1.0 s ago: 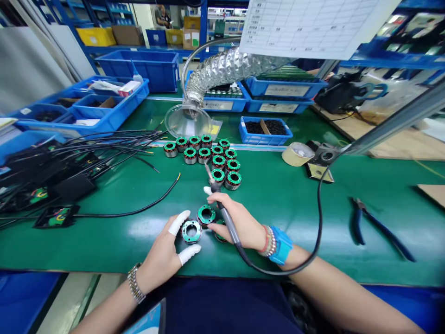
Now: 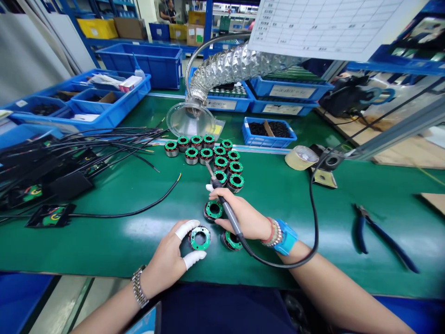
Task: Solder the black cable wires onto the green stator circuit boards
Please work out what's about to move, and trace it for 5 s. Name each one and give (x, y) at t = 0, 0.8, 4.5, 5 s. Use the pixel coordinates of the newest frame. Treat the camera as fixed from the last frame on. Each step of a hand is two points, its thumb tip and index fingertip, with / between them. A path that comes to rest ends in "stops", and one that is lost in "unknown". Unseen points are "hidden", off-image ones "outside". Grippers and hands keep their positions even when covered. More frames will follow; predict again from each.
soldering iron: (227, 207) (230, 207) hidden (252, 213)
round green stator board: (200, 239) (198, 228) (209, 226) (209, 226)
black cable with controller box: (111, 216) (111, 216) hidden (99, 198)
left hand: (201, 249)/(201, 226) (198, 237)/(202, 210) (97, 206)/(104, 204) (168, 191)/(171, 187)

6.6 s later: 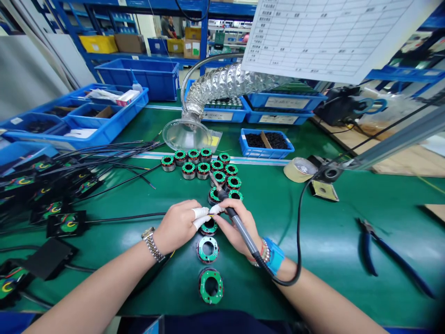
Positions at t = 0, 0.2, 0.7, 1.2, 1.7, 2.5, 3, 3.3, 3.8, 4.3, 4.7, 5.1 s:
soldering iron: (234, 218) (236, 218) (287, 255) (281, 245) (278, 244) (280, 247) (283, 245) (284, 245) (280, 246) (280, 249) (284, 248) (285, 248)
black cable with controller box: (125, 218) (125, 220) (130, 219) (132, 218) (132, 218) (133, 217) (134, 219) (135, 215) stops
left hand: (208, 217)/(210, 215) (208, 217)/(212, 214) (211, 218)/(211, 220) (211, 221)/(210, 223) (211, 221)/(211, 223) (211, 221)/(211, 223) (213, 217)/(208, 223) (213, 223)/(209, 225) (211, 222)/(207, 224) (211, 222)/(208, 224) (211, 222)/(209, 224) (211, 226)/(208, 230)
right hand: (216, 217)/(219, 208) (217, 217)/(220, 209) (255, 240)/(250, 228) (250, 237)/(246, 233) (250, 237)/(245, 233) (257, 239)/(251, 236) (258, 237)/(253, 232) (255, 238)/(251, 235) (250, 239)/(245, 235) (252, 241)/(246, 238) (258, 240)/(252, 236) (259, 240)/(253, 237)

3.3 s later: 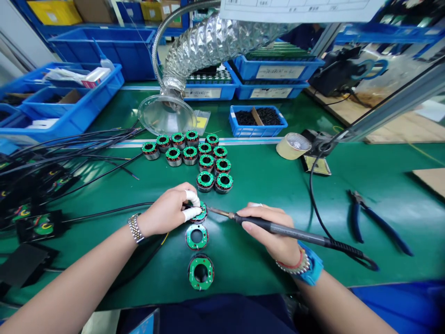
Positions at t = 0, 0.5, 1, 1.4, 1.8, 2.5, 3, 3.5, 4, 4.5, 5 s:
soldering iron: (273, 227) (269, 228) (268, 231) (272, 230) (273, 231) (267, 241) (271, 243) (328, 190) (378, 181) (363, 192) (232, 246)
black cable with controller box: (61, 270) (61, 270) (61, 270) (61, 270) (61, 270) (61, 270) (61, 270) (61, 270) (61, 270) (51, 291) (43, 313)
left hand: (200, 211)/(196, 214) (198, 210)/(194, 213) (198, 210)/(195, 212) (198, 210)/(196, 212) (197, 214)/(195, 218) (196, 214)/(196, 217) (195, 213)/(195, 218) (198, 211)/(193, 216) (158, 234)/(161, 225) (155, 237)/(157, 239) (163, 235)/(165, 225)
right hand: (243, 222)/(238, 220) (237, 224)/(232, 220) (239, 226)/(233, 223) (245, 224)/(239, 221) (246, 225)/(240, 222) (238, 233)/(230, 229) (244, 234)/(234, 230) (294, 177)/(289, 171) (352, 166)/(344, 164) (329, 178)/(326, 177) (207, 250)/(203, 231)

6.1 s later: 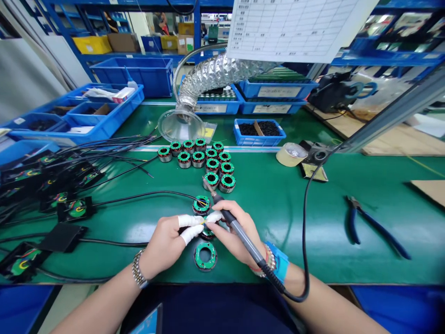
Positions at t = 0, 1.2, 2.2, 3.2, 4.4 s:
soldering iron: (235, 225) (275, 246) (275, 250) (284, 251) (276, 250)
black cable with controller box: (115, 243) (128, 235) (127, 235) (126, 238) (129, 235)
left hand: (202, 228)/(207, 225) (206, 222)/(207, 226) (205, 222)/(207, 224) (203, 214)/(207, 211) (207, 223)/(208, 227)
right hand: (210, 224)/(211, 211) (249, 238)/(240, 233) (250, 240)/(239, 236) (259, 240)/(250, 232) (249, 240)/(239, 237)

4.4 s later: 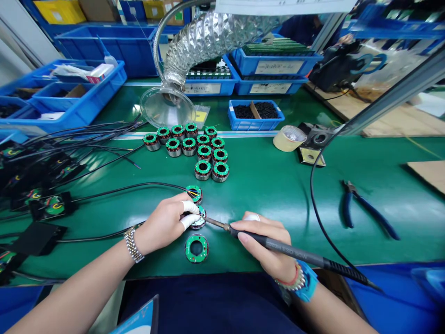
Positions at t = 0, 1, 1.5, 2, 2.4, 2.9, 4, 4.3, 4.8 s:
soldering iron: (270, 243) (267, 244) (213, 224) (230, 226) (271, 256) (270, 250) (225, 251) (229, 246) (236, 254)
black cable with controller box: (101, 238) (101, 238) (99, 236) (98, 232) (101, 230) (102, 229) (94, 234) (113, 231) (113, 231)
black cable with controller box: (52, 279) (52, 279) (52, 279) (52, 279) (52, 279) (52, 279) (52, 279) (76, 283) (64, 293)
left hand: (197, 216)/(199, 219) (196, 215)/(198, 218) (195, 216)/(197, 222) (196, 215)/(198, 219) (198, 216)/(197, 221) (199, 217)/(196, 221) (164, 224)/(169, 216) (161, 235)/(160, 230) (187, 249)/(191, 247)
right hand: (241, 233)/(230, 230) (242, 235)/(234, 223) (195, 227)/(196, 202) (210, 222)/(208, 209) (245, 244)/(233, 237) (242, 238)/(231, 233) (202, 266)/(202, 234) (208, 250)/(205, 228) (210, 249)/(212, 234)

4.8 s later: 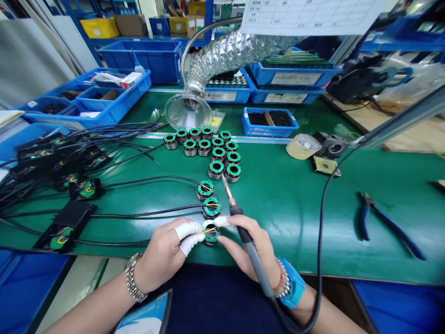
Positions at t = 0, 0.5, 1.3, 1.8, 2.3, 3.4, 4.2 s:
soldering iron: (248, 243) (246, 239) (299, 270) (294, 269) (297, 265) (245, 245) (299, 277)
black cable with controller box: (115, 244) (118, 245) (133, 236) (134, 235) (134, 235) (129, 240) (132, 236)
left hand: (202, 235)/(205, 234) (207, 238)/(215, 232) (212, 228)/(213, 231) (212, 228)/(214, 231) (212, 227)/(214, 230) (209, 236)/(216, 241) (213, 230)/(215, 235)
right hand: (223, 238)/(226, 223) (218, 235)/(221, 223) (268, 256)/(255, 247) (264, 255)/(251, 247) (271, 255)/(262, 240) (220, 241)/(222, 220) (268, 260)/(255, 251)

